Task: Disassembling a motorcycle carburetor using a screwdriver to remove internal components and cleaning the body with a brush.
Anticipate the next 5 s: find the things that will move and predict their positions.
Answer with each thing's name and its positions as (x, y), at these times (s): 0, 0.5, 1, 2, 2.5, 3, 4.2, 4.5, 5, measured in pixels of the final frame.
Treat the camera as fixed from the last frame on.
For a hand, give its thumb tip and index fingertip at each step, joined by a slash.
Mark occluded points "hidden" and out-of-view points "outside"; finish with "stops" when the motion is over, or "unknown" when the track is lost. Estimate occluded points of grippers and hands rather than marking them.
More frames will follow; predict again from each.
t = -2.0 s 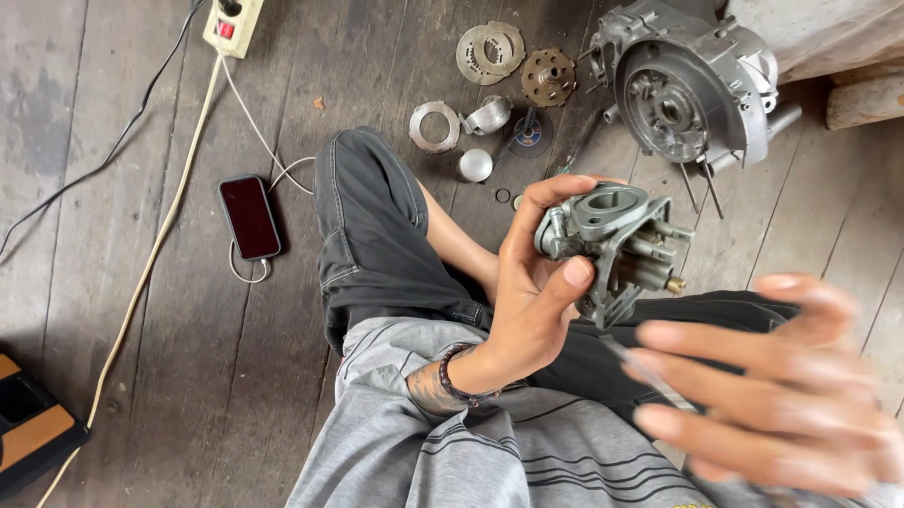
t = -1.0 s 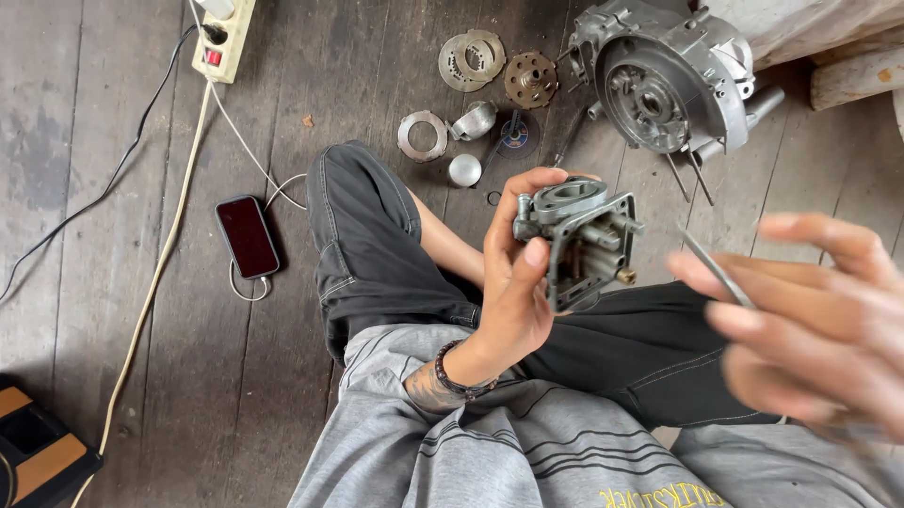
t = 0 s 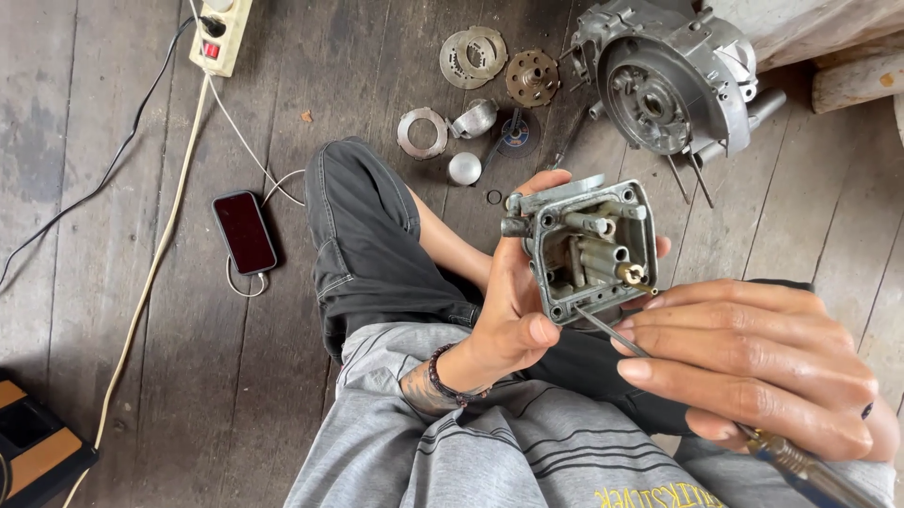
grey metal carburetor body: (586, 250) (609, 267) (599, 260) (600, 275) (602, 275) (599, 279) (596, 276) (588, 278) (577, 278)
screwdriver with dark blue and gold handle: (692, 395) (721, 410) (669, 389) (735, 414) (739, 415) (742, 418) (746, 411) (781, 404) (771, 418)
left hand: (559, 337)/(566, 170) (581, 364)/(582, 187) (584, 359)/(576, 182) (595, 376)/(572, 204) (599, 375)/(576, 209) (593, 379)/(574, 214) (597, 375)/(571, 210) (574, 373)/(575, 200) (547, 364)/(567, 193)
right hand: (681, 440)/(634, 367) (714, 432)/(664, 391) (677, 430)/(652, 402) (738, 437)/(673, 404) (737, 437)/(673, 401) (736, 450)/(676, 406) (728, 428)/(672, 388) (771, 447)/(708, 381) (724, 441)/(686, 382)

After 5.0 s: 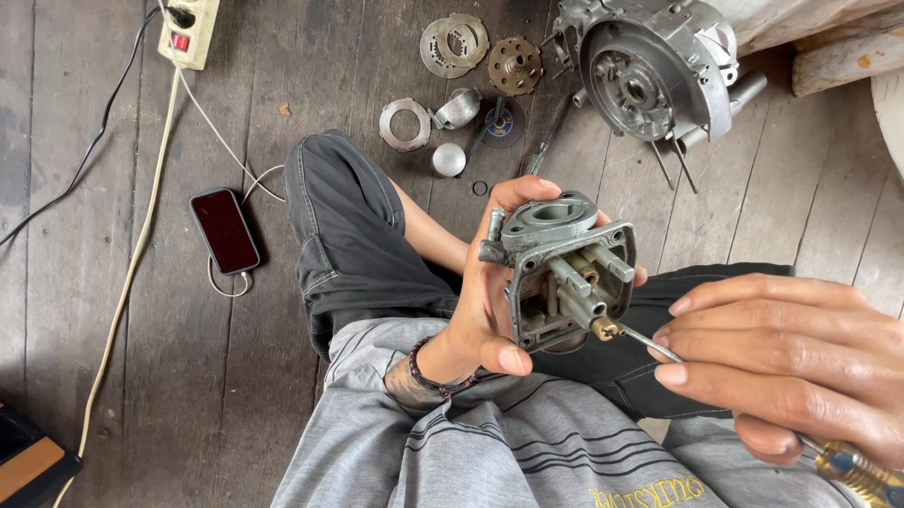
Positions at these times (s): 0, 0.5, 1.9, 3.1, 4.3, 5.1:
grey metal carburetor body: (561, 275) (562, 279) (581, 287) (584, 275) (532, 252) (506, 224)
screwdriver with dark blue and gold handle: (756, 409) (712, 426) (767, 405) (671, 414) (754, 418) (715, 348)
left hand: (533, 364)/(549, 189) (537, 375)/(546, 198) (485, 338)/(601, 204) (486, 289)/(602, 228) (465, 303)/(542, 231) (452, 262)/(518, 213)
right hand: (710, 433)/(672, 376) (690, 413)/(654, 390) (710, 431)/(694, 368) (627, 385)/(646, 392) (681, 401)/(680, 354) (725, 443)/(635, 332)

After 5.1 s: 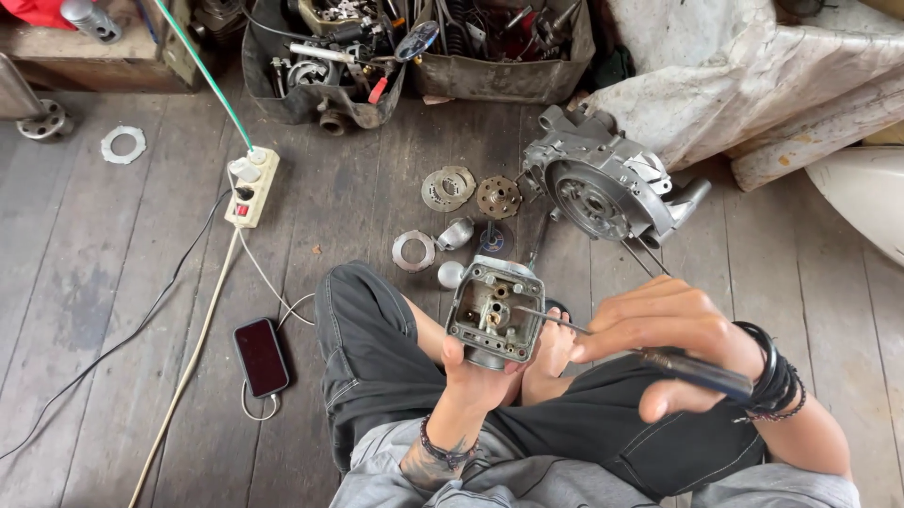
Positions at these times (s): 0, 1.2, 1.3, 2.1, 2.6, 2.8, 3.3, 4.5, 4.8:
grey metal carburetor body: (496, 310) (513, 314) (523, 322) (516, 314) (516, 319) (508, 313) (509, 336) (541, 361) (535, 360)
screwdriver with dark blue and gold handle: (636, 350) (672, 337) (687, 367) (681, 366) (682, 358) (696, 326) (711, 357) (672, 413) (678, 405)
left hand: (454, 346)/(506, 302) (529, 373)/(502, 262) (547, 378)/(511, 270) (540, 371)/(503, 265) (538, 376)/(504, 270) (528, 370)/(493, 266) (517, 394)/(504, 282) (541, 426)/(541, 308) (526, 427)/(537, 308)
right hand: (651, 414)/(587, 357) (679, 349)/(645, 347) (694, 374)/(650, 372) (668, 359)/(643, 362) (670, 349)/(645, 357) (694, 333)/(663, 337) (785, 388)/(709, 370) (753, 503)/(682, 437) (775, 494)/(690, 425)

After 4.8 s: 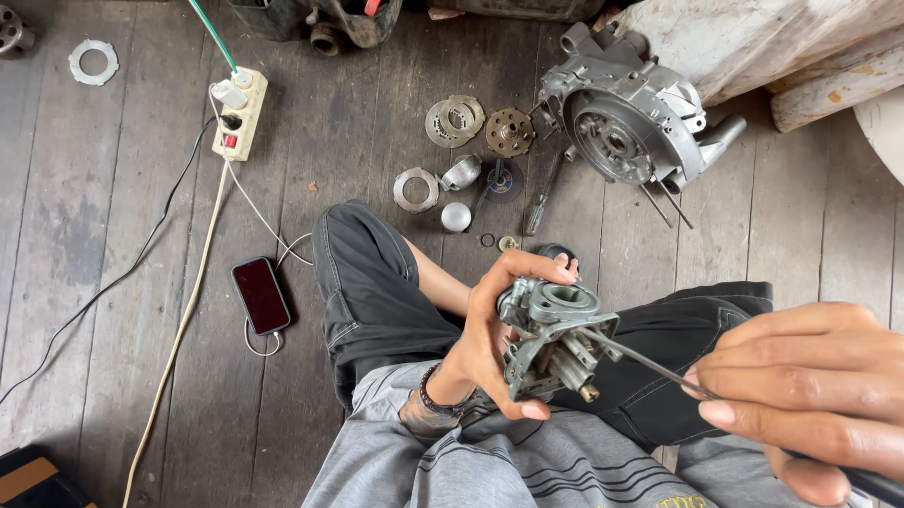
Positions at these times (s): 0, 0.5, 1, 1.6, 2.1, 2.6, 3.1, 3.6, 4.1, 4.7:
grey metal carburetor body: (555, 336) (546, 335) (563, 336) (542, 326) (536, 319) (536, 316) (557, 312) (550, 294) (565, 292) (566, 293)
screwdriver with dark blue and gold handle: (718, 399) (718, 392) (713, 392) (734, 372) (713, 397) (704, 392) (686, 393) (684, 408) (720, 394) (697, 421)
left hand: (542, 409)/(561, 277) (533, 405)/(550, 272) (550, 412)/(574, 277) (529, 398)/(543, 264) (537, 389)/(534, 255) (529, 398)/(536, 249) (538, 407)/(548, 250) (542, 378)/(526, 229) (570, 381)/(544, 233) (569, 379)/(542, 233)
right hand: outside/(727, 420) outside/(726, 413) (832, 506)/(718, 413) (857, 494)/(744, 392) (846, 480)/(714, 419) (843, 474)/(706, 415) (800, 476)/(691, 414) (706, 464)/(687, 423) (772, 450)/(724, 412) (717, 469)/(701, 440)

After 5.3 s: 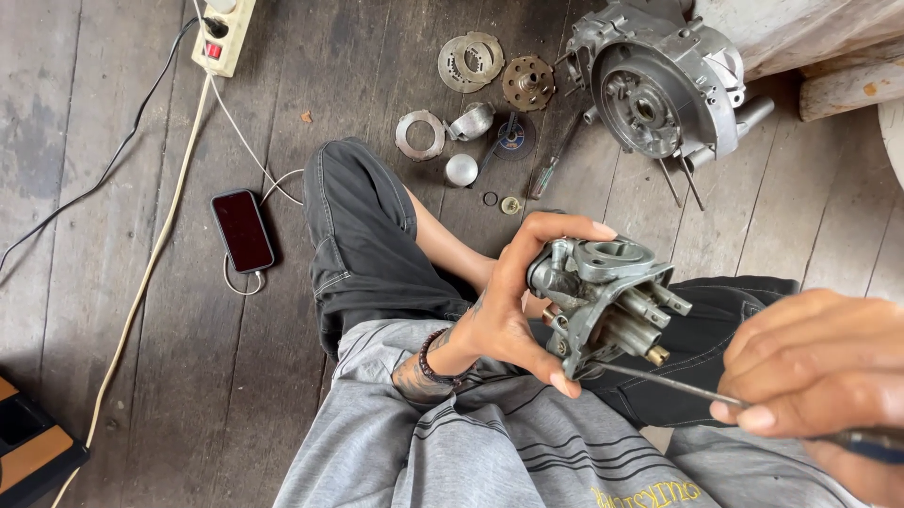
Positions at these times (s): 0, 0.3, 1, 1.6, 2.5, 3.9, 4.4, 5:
grey metal carburetor body: (603, 303) (608, 309) (588, 303) (582, 297) (593, 306) (581, 307) (579, 306) (575, 301)
screwdriver with dark blue and gold handle: (743, 406) (752, 364) (748, 399) (746, 438) (736, 426) (751, 399) (763, 354) (763, 364)
left hand: (576, 393)/(592, 232) (578, 397)/(600, 238) (557, 394)/(581, 231) (562, 385)/(576, 221) (565, 395)/(589, 236) (549, 401)/(574, 236) (550, 400)/(566, 233) (556, 392)/(561, 230)
right hand: (766, 428)/(757, 433) (774, 373)/(780, 383) (759, 423)/(762, 426) (773, 481)/(760, 470) (739, 452)/(739, 458) (762, 419)/(762, 422) (775, 361)/(789, 370) (776, 384)/(781, 385)

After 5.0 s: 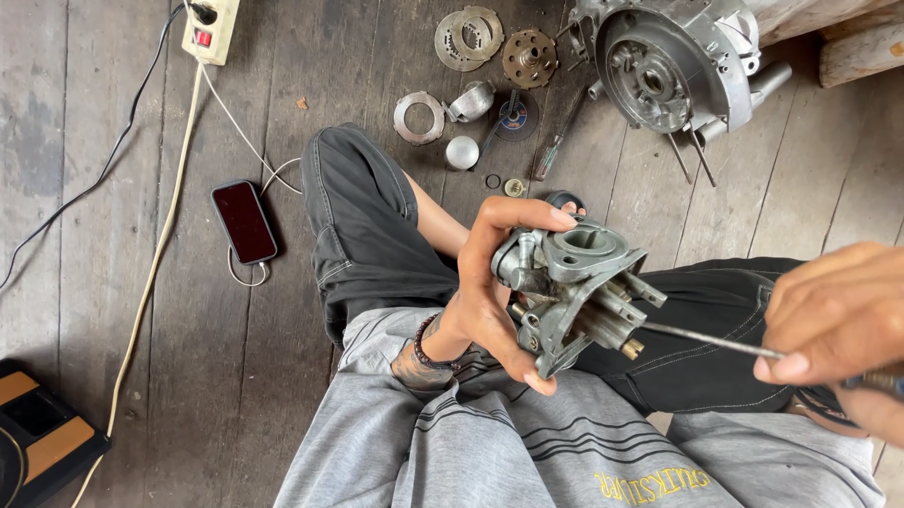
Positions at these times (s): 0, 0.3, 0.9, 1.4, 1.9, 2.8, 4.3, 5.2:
grey metal carburetor body: (573, 294) (571, 290) (562, 276) (565, 276) (559, 274) (560, 284) (549, 273) (552, 271)
screwdriver with dark blue and gold handle: (773, 354) (743, 400) (710, 403) (707, 399) (732, 375) (733, 379) (731, 385) (728, 368)
left hand: (555, 386)/(558, 220) (557, 381)/(562, 217) (542, 359)/(557, 206) (544, 358)/(561, 208) (540, 360)/(562, 210) (537, 366)/(563, 218) (506, 345)/(546, 205) (526, 353)/(550, 203)
right hand: (787, 373)/(791, 377) (745, 427)/(746, 426) (706, 485)/(711, 420) (703, 459)/(707, 419) (722, 456)/(738, 437) (717, 459)/(723, 427) (748, 462)/(727, 392) (716, 434)/(701, 381)

